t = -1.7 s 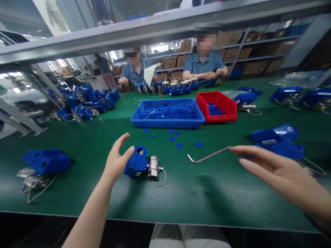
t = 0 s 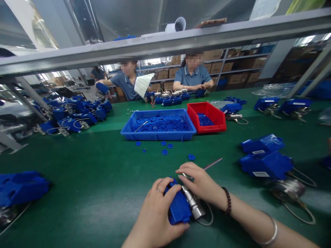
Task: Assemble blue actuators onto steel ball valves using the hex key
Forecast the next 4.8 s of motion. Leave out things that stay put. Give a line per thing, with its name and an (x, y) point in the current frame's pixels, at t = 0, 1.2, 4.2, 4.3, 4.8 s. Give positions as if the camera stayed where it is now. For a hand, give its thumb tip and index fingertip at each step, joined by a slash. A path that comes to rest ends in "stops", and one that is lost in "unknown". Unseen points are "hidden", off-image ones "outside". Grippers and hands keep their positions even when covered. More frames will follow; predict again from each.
steel hex key: (206, 167) (180, 160) (166, 167) (169, 162) hidden
left hand: (182, 229)/(181, 189) (184, 226)/(180, 190) (183, 220)/(179, 191) (184, 221)/(179, 192) (186, 222)/(182, 194)
right hand: (181, 178)/(177, 175) (178, 178)/(174, 184) (131, 140)/(130, 142) (150, 136)/(147, 139) unknown

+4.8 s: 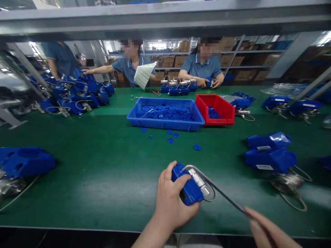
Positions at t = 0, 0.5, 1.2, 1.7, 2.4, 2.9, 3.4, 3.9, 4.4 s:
steel hex key: hidden hidden (221, 194) (221, 191) (220, 187) (211, 178) (203, 170) (195, 172) (195, 172)

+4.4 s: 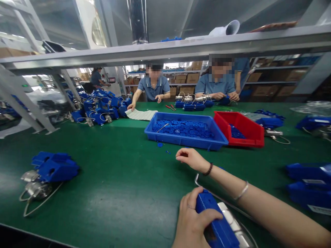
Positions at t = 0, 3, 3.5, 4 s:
blue actuator with steel valve: (218, 222) outside stops
blue actuator with steel valve: (57, 172) (57, 172) (56, 172) (98, 176)
steel hex key: (222, 200) (222, 200) (222, 200) (238, 196)
left hand: outside/(219, 217) (179, 227)/(178, 213) (60, 174)/(44, 169) (96, 183)/(80, 171)

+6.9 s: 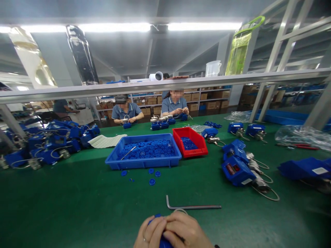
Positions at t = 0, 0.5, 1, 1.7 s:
blue actuator with steel valve: (161, 233) (166, 237) (169, 241) outside
steel hex key: (191, 207) (199, 199) (206, 191) (186, 198)
right hand: (165, 230)/(161, 235) (196, 194)/(200, 200) (218, 215)/(211, 214) (183, 199)/(185, 206)

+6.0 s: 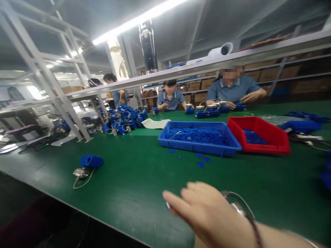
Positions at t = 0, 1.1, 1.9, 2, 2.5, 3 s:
blue actuator with steel valve: (235, 208) hidden (234, 228) (233, 228) (225, 230) (222, 231)
steel hex key: (169, 205) (174, 232) (257, 208) (257, 211) (249, 203) (232, 175)
right hand: (173, 198)/(165, 190) (177, 228)/(174, 215) (273, 198)/(271, 197) (263, 208)/(260, 202) (239, 203)/(228, 206) (226, 203)/(220, 205)

